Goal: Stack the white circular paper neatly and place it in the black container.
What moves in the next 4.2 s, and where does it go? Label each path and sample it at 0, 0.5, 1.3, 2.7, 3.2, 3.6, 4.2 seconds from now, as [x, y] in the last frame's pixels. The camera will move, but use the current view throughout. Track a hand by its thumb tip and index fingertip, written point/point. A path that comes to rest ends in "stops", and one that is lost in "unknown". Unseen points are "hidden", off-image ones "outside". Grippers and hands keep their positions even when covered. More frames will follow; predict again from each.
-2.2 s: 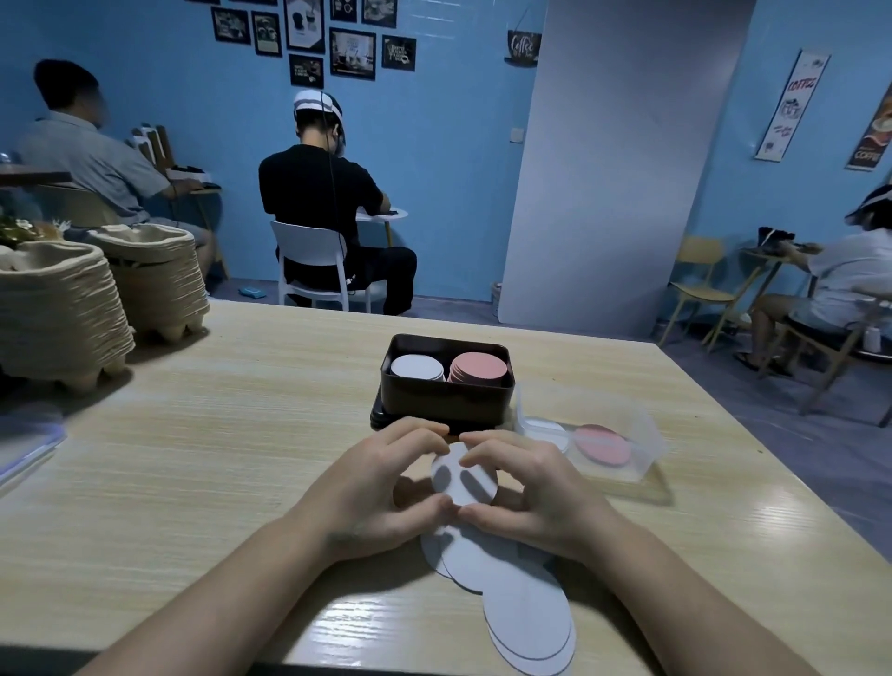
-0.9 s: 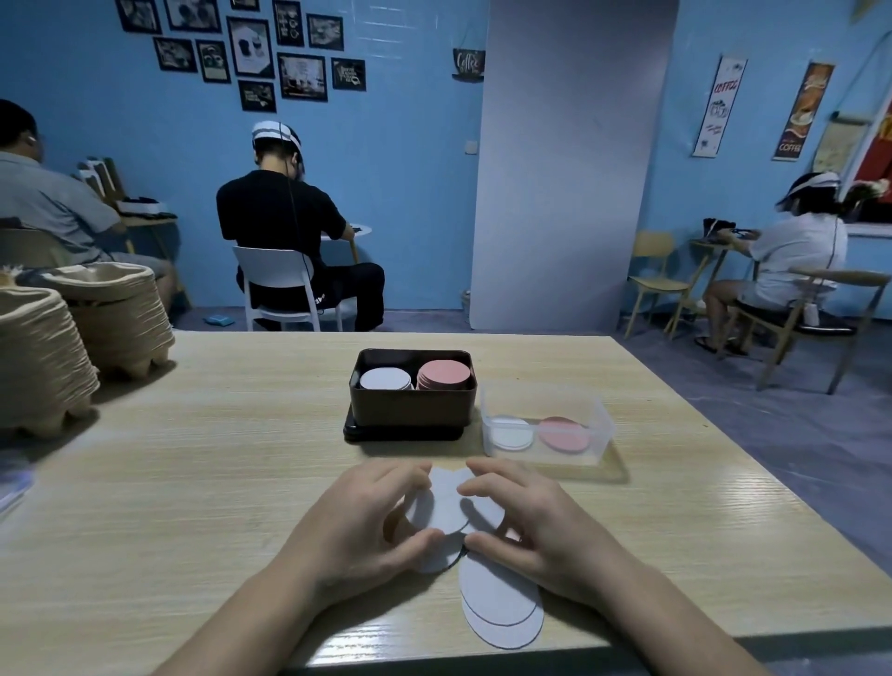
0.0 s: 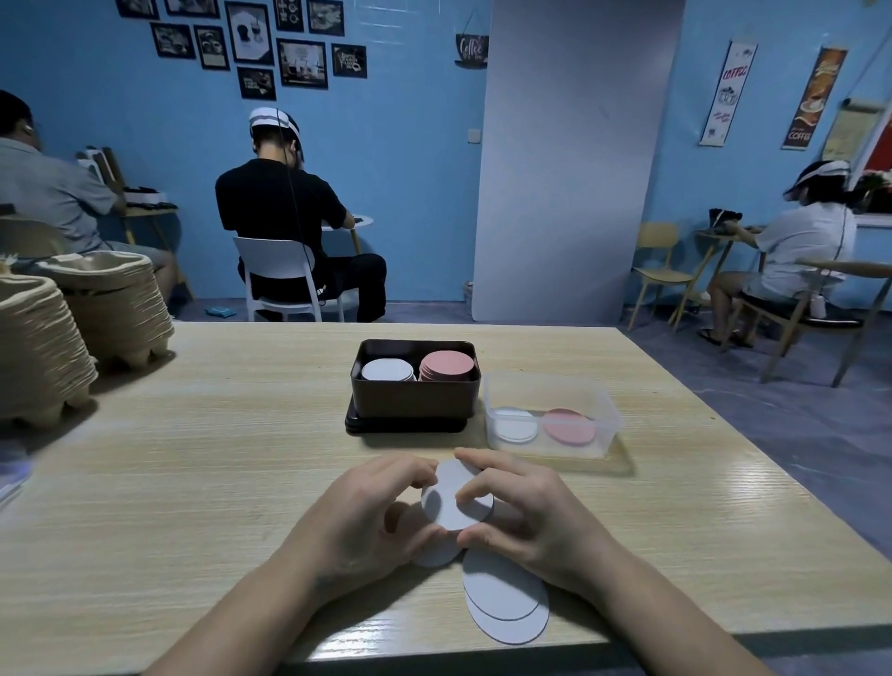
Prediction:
stack of white paper circles: [457, 495] [457, 507] [485, 488] [459, 498] [456, 504] [456, 506] [441, 476]
left hand: [436, 525]/[429, 488] [454, 543]/[435, 498] [434, 535]/[421, 490] [449, 531]/[442, 504] [455, 547]/[444, 507] [457, 539]/[442, 508] [430, 503]/[423, 485]
right hand: [456, 530]/[465, 502] [453, 537]/[467, 515] [478, 523]/[494, 502] [461, 531]/[470, 502] [456, 536]/[469, 507] [454, 541]/[465, 513] [438, 507]/[447, 474]

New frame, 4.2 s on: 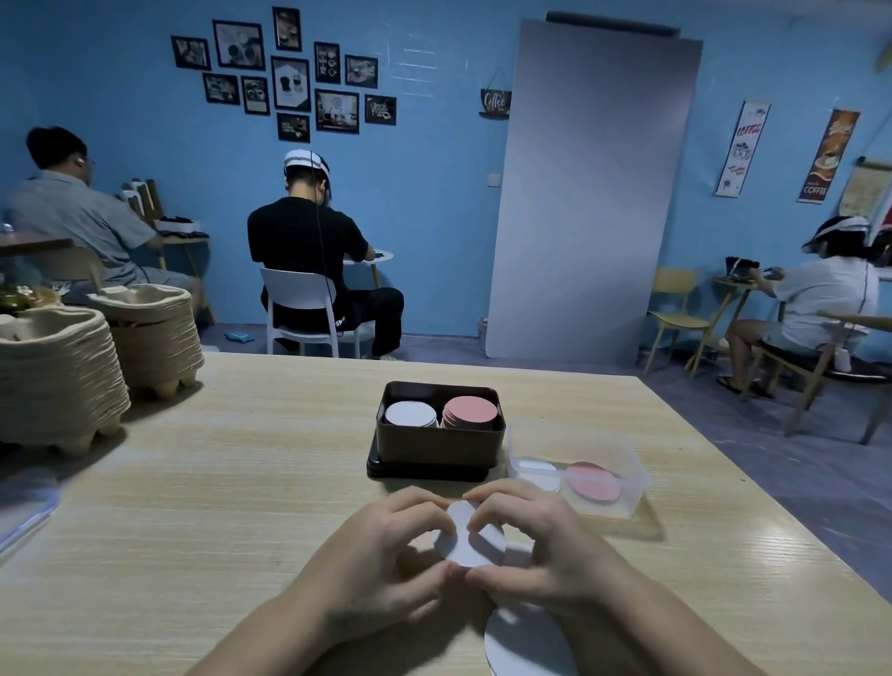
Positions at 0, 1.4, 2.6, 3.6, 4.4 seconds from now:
stack of white paper circles: [470, 535] [404, 405] [417, 412] stops
stack of white paper circles: [528, 643] [528, 643] [541, 649] [554, 595] [526, 572]
left hand: [457, 562]/[449, 542] [383, 471]/[389, 443] [495, 578]/[489, 576] [515, 607]/[514, 540] [513, 605]/[500, 554]
right hand: [465, 568]/[474, 532] [396, 417]/[407, 406] [556, 615]/[549, 604] [568, 630]/[568, 572] [519, 606]/[531, 550]

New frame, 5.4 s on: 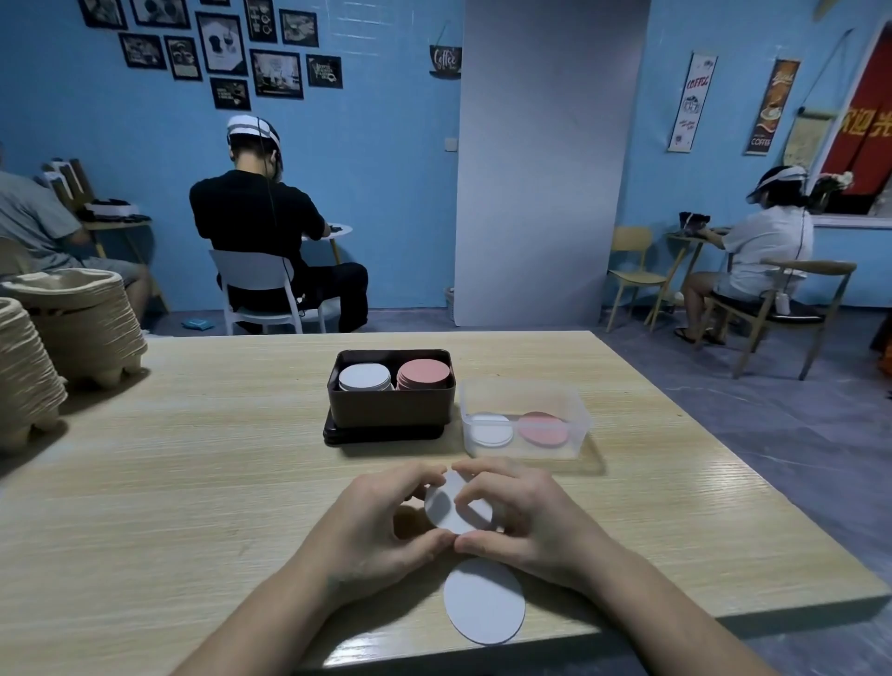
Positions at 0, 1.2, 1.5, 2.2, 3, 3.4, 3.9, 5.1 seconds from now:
stack of white paper circles: [460, 503] [529, 523] [495, 533] [476, 517] [472, 515] [494, 502] [513, 494] [457, 495]
left hand: [453, 533]/[450, 484] [488, 645]/[489, 556] [479, 584]/[472, 505] [470, 558]/[455, 501] [464, 552]/[455, 511] [466, 547]/[458, 481] [482, 541]/[470, 488] [450, 530]/[439, 484]
right hand: [456, 538]/[461, 504] [520, 558]/[522, 509] [514, 562]/[509, 509] [485, 547]/[490, 522] [474, 546]/[474, 520] [487, 535]/[492, 503] [505, 520]/[513, 492] [460, 523]/[466, 508]

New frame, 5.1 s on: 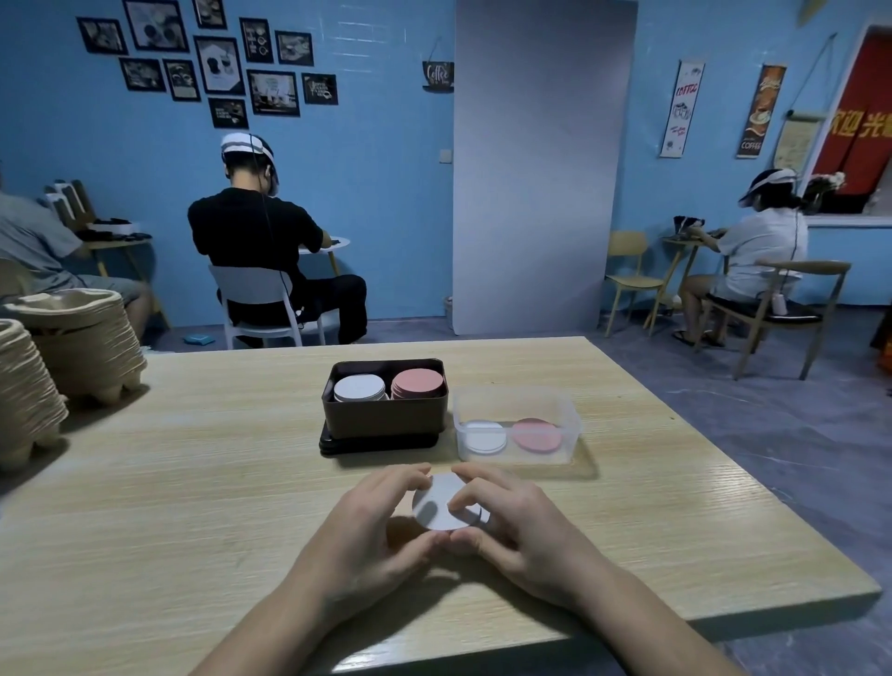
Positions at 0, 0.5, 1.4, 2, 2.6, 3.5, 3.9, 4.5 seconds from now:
stack of white paper circles: [449, 502] [454, 509] [493, 494] [498, 500] [420, 493] [431, 500] [428, 503] [422, 495]
left hand: [442, 537]/[431, 492] [438, 539]/[437, 496] [447, 543]/[442, 480] [426, 525]/[413, 486] [422, 518]/[409, 479] [425, 535]/[414, 507] [416, 539]/[408, 512] [415, 532]/[409, 494]
right hand: [452, 530]/[458, 514] [451, 543]/[458, 516] [486, 528]/[488, 487] [488, 533]/[491, 489] [427, 524]/[429, 503] [430, 541]/[442, 511] [427, 547]/[445, 519] [426, 531]/[431, 492]

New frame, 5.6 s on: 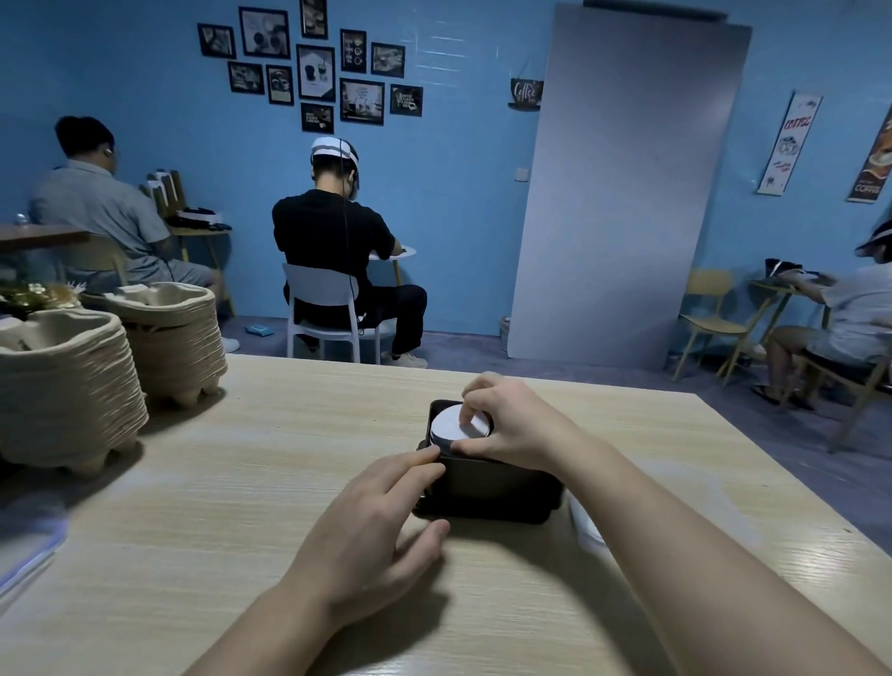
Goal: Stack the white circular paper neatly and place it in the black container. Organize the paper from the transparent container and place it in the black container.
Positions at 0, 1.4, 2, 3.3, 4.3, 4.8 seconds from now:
white paper circles: hidden [605, 518] [604, 521] [479, 422] [459, 426] [459, 426]
left hand: [443, 524]/[446, 472] [587, 562]/[603, 513] [585, 558]/[601, 512] [467, 525]/[475, 490] [511, 547]/[524, 494] [552, 555]/[572, 506]
right hand: [454, 445]/[467, 430] [625, 516]/[592, 489] [627, 527]/[587, 495] [475, 434]/[480, 408] [578, 437]/[583, 442] [627, 519]/[587, 494]

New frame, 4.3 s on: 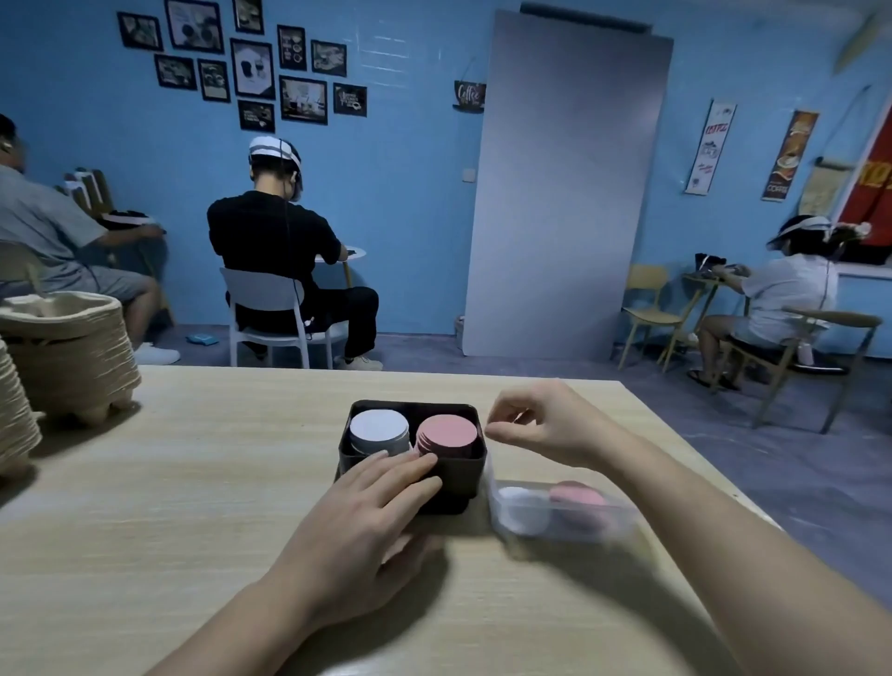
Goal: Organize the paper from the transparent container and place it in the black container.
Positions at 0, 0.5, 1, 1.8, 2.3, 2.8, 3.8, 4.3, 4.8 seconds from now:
white paper circles: [521, 510] [524, 510] [522, 503] [429, 420] [372, 424] [372, 423] [382, 426] stops
left hand: [422, 539]/[436, 487] [464, 543]/[483, 494] [459, 542]/[476, 495] [373, 524]/[384, 482] [372, 522]/[380, 482] [371, 526]/[381, 487] [546, 567]/[544, 516] [557, 470]/[561, 470] [593, 491]/[595, 485]
right hand: [490, 428]/[494, 433] [540, 502]/[505, 482] [539, 508]/[501, 484] [434, 434]/[425, 396] [375, 437]/[381, 413] [376, 433]/[391, 421] [634, 573]/[613, 513] [648, 577]/[617, 508] [642, 577]/[617, 508]

